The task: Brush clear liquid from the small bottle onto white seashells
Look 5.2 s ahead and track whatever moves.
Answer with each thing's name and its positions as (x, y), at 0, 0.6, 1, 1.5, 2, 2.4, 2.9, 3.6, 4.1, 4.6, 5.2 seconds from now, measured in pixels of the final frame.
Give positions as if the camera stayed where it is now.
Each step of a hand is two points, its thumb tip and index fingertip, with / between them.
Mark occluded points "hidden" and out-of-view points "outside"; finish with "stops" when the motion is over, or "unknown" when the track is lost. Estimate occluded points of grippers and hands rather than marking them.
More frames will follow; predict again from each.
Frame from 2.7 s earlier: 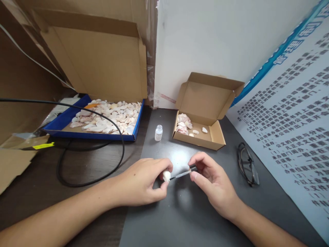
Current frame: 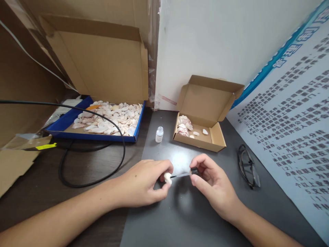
black bottle cap with applicator brush: (185, 174) (185, 175) (184, 174) (184, 176) (185, 176) (183, 174) (182, 172) (183, 175) (186, 152) (171, 127) (169, 127)
right hand: (191, 175)/(191, 171) (191, 175)/(192, 173) (189, 176)/(190, 172) (189, 176)/(190, 173) (189, 173)/(190, 171) (188, 172)/(190, 171) (186, 167)/(187, 168) (188, 165)/(191, 171) (193, 145)/(194, 147) (173, 125)/(177, 126) (172, 127)/(175, 126)

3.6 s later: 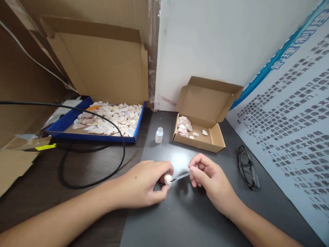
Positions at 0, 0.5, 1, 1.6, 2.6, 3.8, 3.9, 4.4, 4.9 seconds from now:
black bottle cap with applicator brush: (183, 176) (186, 153) (171, 127) (169, 128) (171, 128) (172, 127) (172, 128) (171, 129) (192, 158)
left hand: (165, 186)/(171, 182) (164, 184)/(169, 179) (164, 183)/(169, 178) (164, 182)/(168, 178) (164, 182)/(168, 179) (163, 183)/(168, 179) (163, 183)/(168, 179) (163, 184)/(168, 180) (163, 180)/(170, 173)
right hand: (188, 166)/(191, 172) (193, 146)/(194, 148) (173, 126)/(177, 126) (172, 127)/(174, 127) (175, 126)/(178, 127) (175, 129)/(179, 126) (174, 130)/(177, 127) (175, 131)/(177, 127) (199, 154)/(197, 152)

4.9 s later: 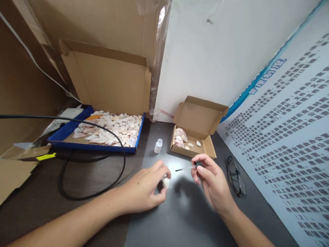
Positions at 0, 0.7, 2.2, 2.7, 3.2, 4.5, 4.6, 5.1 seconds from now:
black bottle cap with applicator brush: (189, 167) (178, 180) (181, 179) (182, 179) (182, 180) (180, 179) (180, 181) (180, 179)
right hand: (195, 164)/(193, 162) (184, 179)/(182, 177) stops

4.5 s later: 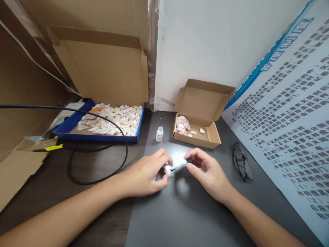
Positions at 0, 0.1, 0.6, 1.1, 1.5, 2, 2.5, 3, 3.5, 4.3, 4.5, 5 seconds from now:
right hand: (187, 165)/(185, 162) (187, 165)/(185, 163) (187, 165)/(185, 162) (186, 166)/(183, 163) (186, 168)/(183, 165) (185, 170)/(182, 165) (186, 168)/(184, 164) (186, 170)/(184, 166) (186, 170)/(183, 167) (185, 174)/(182, 168) stops

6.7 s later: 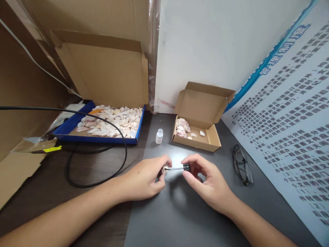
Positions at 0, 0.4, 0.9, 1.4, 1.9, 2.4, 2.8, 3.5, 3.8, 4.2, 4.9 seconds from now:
left hand: (161, 178)/(170, 172) (161, 177)/(170, 172) (161, 176)/(170, 171) (162, 175)/(171, 169) (163, 175)/(171, 168) (164, 174)/(171, 167) (166, 176)/(172, 167) (167, 174)/(171, 167) stops

